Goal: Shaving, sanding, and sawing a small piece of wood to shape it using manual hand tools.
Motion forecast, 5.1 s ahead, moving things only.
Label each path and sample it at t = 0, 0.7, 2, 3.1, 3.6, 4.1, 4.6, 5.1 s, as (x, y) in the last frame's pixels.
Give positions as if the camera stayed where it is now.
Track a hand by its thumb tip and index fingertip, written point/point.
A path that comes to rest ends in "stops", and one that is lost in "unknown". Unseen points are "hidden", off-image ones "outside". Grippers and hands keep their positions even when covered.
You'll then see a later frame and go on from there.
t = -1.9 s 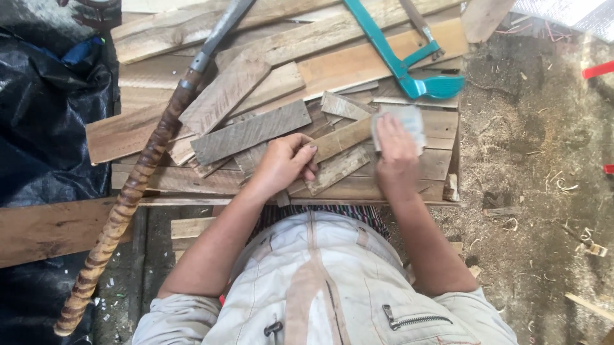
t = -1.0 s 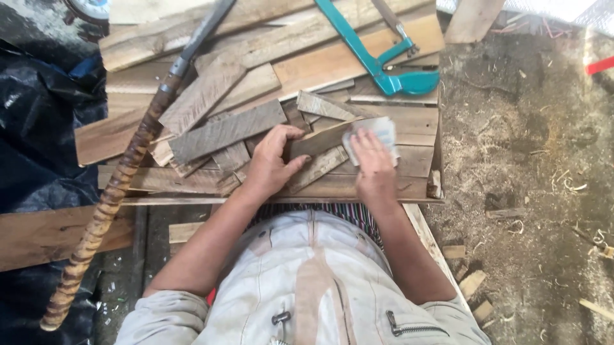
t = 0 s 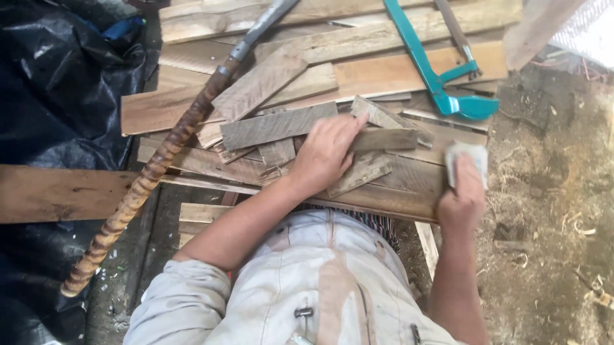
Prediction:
sandpaper sheet: (466, 165) (458, 169) (387, 137) (469, 157) (466, 163) (488, 180) (484, 195) (496, 193)
narrow brown wood slat: (377, 140) (366, 128) hidden hidden hidden hidden hidden hidden
weathered gray wood slat: (276, 126) (277, 121) (427, 136) (416, 143) (418, 142) (417, 138) (421, 138) (430, 126)
left hand: (352, 152)/(367, 113) (241, 155)/(231, 113) (360, 124)/(387, 90) (384, 131)/(382, 125) (377, 121)/(379, 120) (379, 122)/(383, 107) (375, 117)/(395, 99) (352, 154)/(350, 140)
right hand: (456, 183)/(450, 155) (446, 194)/(449, 168) (377, 157)/(365, 137) (457, 179)/(459, 152) (446, 179)/(451, 151) (472, 199)/(481, 173) (467, 215)/(480, 190) (478, 212)/(491, 188)

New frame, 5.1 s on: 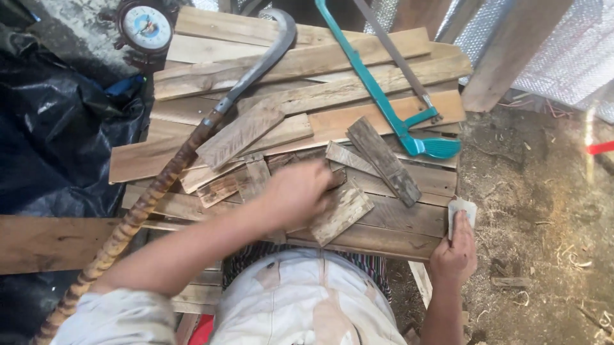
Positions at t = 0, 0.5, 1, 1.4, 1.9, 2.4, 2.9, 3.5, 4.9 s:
sandpaper sheet: (461, 216) (464, 215) (460, 212) (462, 217) (339, 182) (358, 187) (375, 183) (335, 181) (440, 195)
short wide wood block: (342, 215) (342, 215) (342, 215) (339, 197) (315, 198) (334, 195) (337, 196) (345, 162) (342, 114)
left hand: (321, 193)/(320, 181) (316, 264)/(313, 217) (334, 254)/(326, 212) (324, 226)/(326, 182) (326, 214)/(309, 167) (328, 216)/(317, 171) (338, 213)/(325, 184) (319, 195)/(315, 174) (276, 210)/(270, 184)
right hand: (450, 235)/(456, 212) (456, 233)/(461, 213) (452, 229)/(458, 209) (452, 239)/(459, 214) (337, 209)/(320, 189) (365, 206)/(348, 186) (371, 203)/(363, 182) (341, 202)/(325, 182) (433, 212)/(433, 192)

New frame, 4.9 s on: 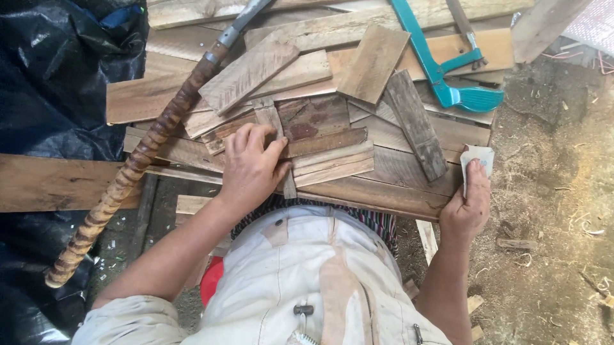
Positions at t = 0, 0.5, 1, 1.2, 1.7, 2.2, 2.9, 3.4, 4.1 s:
sandpaper sheet: (477, 165) (479, 165) (466, 155) (374, 142) stops
teal hacksaw: (439, 50) (439, 50) (439, 50) (439, 50) (439, 50) (439, 50) (439, 50) (439, 50) outside
thin brown wood strip: (324, 143) (343, 138) (372, 122) (352, 108) (412, 177) (395, 140) (325, 162) (386, 204) (461, 175)
left hand: (290, 167)/(286, 137) (299, 159)/(300, 137) (321, 160)/(322, 134) (301, 127)/(303, 105) (453, 183)/(477, 151) (388, 154)/(394, 145) (313, 185)/(326, 158) (365, 224)/(379, 201) (458, 185)/(473, 173)
right hand: (465, 183)/(470, 161) (468, 181)/(473, 161) (460, 185)/(472, 160) (366, 179)/(390, 146) (376, 204)/(386, 201) (417, 169)/(455, 142) (423, 149)/(460, 124) (472, 155)/(485, 136) outside

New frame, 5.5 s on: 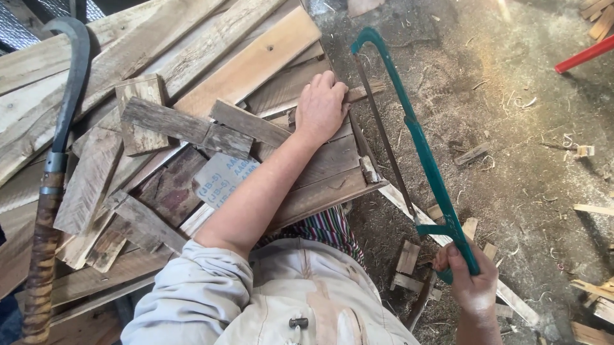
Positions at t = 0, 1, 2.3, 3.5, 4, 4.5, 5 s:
teal hacksaw: (411, 153) (423, 156) (434, 172) (424, 162) (384, 86) (383, 93) (393, 121)
thin brown wood strip: (347, 96) (355, 91) (353, 92) (352, 89) stops
right hand: (449, 251)/(444, 255) (458, 249)/(448, 268) (496, 269)/(487, 283) (470, 266)/(466, 270) (421, 164)/(416, 182) (407, 182)/(406, 184) (435, 195)/(430, 222)

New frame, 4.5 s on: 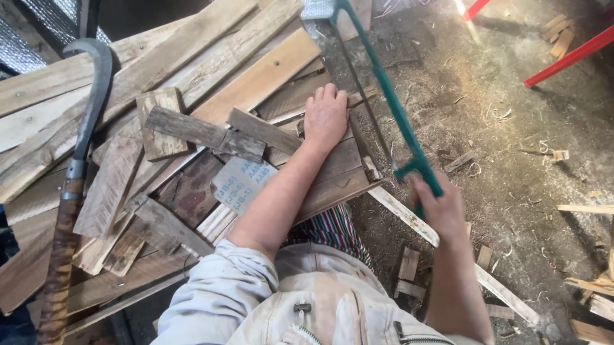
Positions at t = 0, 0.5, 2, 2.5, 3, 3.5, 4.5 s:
teal hacksaw: (382, 101) (393, 123) (423, 164) (425, 146) (394, 127) (396, 144) (397, 156)
thin brown wood strip: (349, 101) (349, 102) hidden (366, 101) (355, 104) (347, 105) (342, 108)
left hand: (345, 114)/(338, 103) (346, 114)/(340, 105) (354, 116)/(347, 112) (356, 111)/(358, 100) (349, 109)/(345, 98) (341, 115)/(338, 100) (336, 111)/(331, 107)
right hand: (409, 182)/(407, 185) (436, 191)/(434, 218) (435, 204)/(433, 210) (440, 200)/(435, 204) (433, 211)/(436, 189) (437, 227)/(428, 242) (440, 236)/(434, 245)

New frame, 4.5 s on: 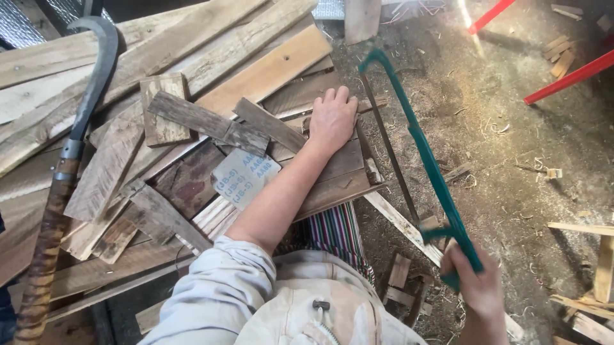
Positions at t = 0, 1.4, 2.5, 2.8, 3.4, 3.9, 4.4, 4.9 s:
teal hacksaw: (411, 161) (406, 118) (396, 122) (401, 146) (427, 162) (403, 131) (384, 80) (391, 129)
thin brown wood strip: (359, 106) (366, 108) (352, 102) (355, 104) (360, 106) (354, 106) (354, 105) (346, 105)
left hand: (352, 110)/(347, 104) (358, 121)/(357, 105) (346, 114)/(343, 104) (347, 117)/(344, 103) (353, 118)/(350, 106) (350, 111)/(344, 102) (349, 110)/(344, 102) (340, 120)/(334, 102)
right hand: (451, 245)/(443, 254) (432, 196)/(428, 216) (439, 197)/(435, 202) (452, 238)/(447, 253) (491, 254)/(487, 272) (440, 218)/(431, 209) (402, 137)/(404, 152) (427, 199)/(422, 184)

